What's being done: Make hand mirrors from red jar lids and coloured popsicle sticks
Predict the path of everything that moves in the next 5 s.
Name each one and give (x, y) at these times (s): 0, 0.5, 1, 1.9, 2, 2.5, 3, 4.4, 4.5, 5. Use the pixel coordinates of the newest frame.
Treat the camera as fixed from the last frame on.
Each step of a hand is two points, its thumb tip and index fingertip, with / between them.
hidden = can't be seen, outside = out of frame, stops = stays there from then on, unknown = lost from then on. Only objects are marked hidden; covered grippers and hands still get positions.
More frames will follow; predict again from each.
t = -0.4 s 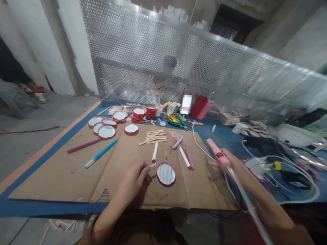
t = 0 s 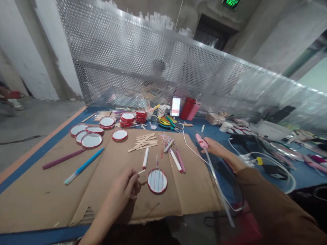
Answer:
pink hot glue gun: (202, 143) (196, 142) (196, 144) (197, 148) stops
red jar lid with strings and stick handle: (157, 181) (157, 181) (157, 181) (157, 181) (157, 181) (155, 180) (154, 200) (148, 202) stops
right hand: (202, 151)/(205, 145) (197, 150)/(197, 146) unknown

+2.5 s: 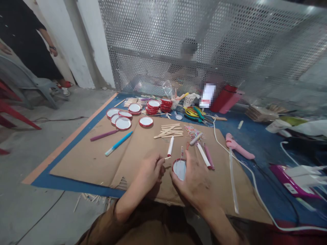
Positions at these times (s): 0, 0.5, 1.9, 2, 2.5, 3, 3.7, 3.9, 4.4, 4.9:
red jar lid with strings and stick handle: (180, 169) (180, 188) (174, 188) (174, 188) (174, 188) (174, 188) (174, 188) (174, 188) stops
right hand: (174, 167)/(184, 148) (175, 191)/(186, 166) (170, 191)/(175, 164) (169, 192)/(175, 165) (170, 192)/(175, 166) (170, 192)/(174, 166) (168, 193)/(173, 166) (168, 194)/(174, 167) (164, 196)/(174, 167) (164, 196)/(174, 166)

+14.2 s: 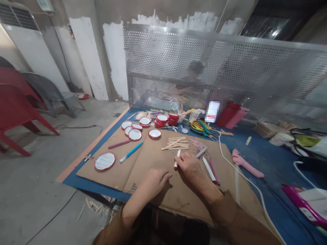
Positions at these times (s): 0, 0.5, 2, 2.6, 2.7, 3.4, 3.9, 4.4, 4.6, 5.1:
red jar lid with white inside: (155, 133) (155, 133) (170, 172) (172, 176) (172, 176) stops
grey marker: (201, 152) (201, 152) (201, 152) (210, 163) (212, 166) (220, 172) stops
left hand: (169, 174)/(165, 184) (160, 162)/(160, 171) (167, 165)/(166, 167) (169, 169)/(168, 169) (169, 169)/(169, 170) (168, 169)/(169, 169) (168, 170)/(170, 171) stops
right hand: (178, 161)/(176, 159) (177, 149)/(175, 150) (180, 170)/(178, 173) (202, 152)/(199, 151) (209, 151)/(206, 149) (219, 155)/(213, 154) (202, 148)/(200, 151) (207, 144)/(205, 145) (205, 146)/(203, 148) (204, 145)/(204, 149)

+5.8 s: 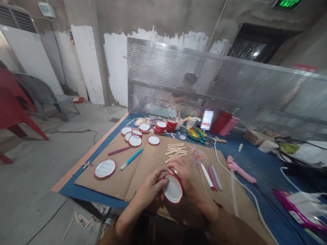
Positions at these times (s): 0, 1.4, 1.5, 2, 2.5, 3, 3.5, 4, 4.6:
red jar lid with white inside: (172, 189) (171, 187) (171, 186) (172, 187) (174, 195) (172, 184) (173, 186) (171, 181) (175, 193)
small thin rubber band: hidden hidden hidden (170, 173) (170, 174) (176, 189) (174, 192) (168, 192) hidden
left hand: (171, 179)/(170, 172) (170, 177)/(167, 179) (169, 176)/(165, 179) (170, 178)/(165, 180) (174, 186)/(167, 184) (172, 175)/(164, 177) (172, 176)/(164, 176) (170, 175)/(166, 174) (173, 185)/(173, 178)
right hand: (169, 168)/(167, 172) (166, 175)/(167, 177) (166, 176)/(167, 177) (172, 168)/(172, 172) (171, 170)/(173, 172) (182, 182)/(182, 188) (179, 195)/(178, 203) (174, 196)/(172, 202) (177, 184)/(175, 180)

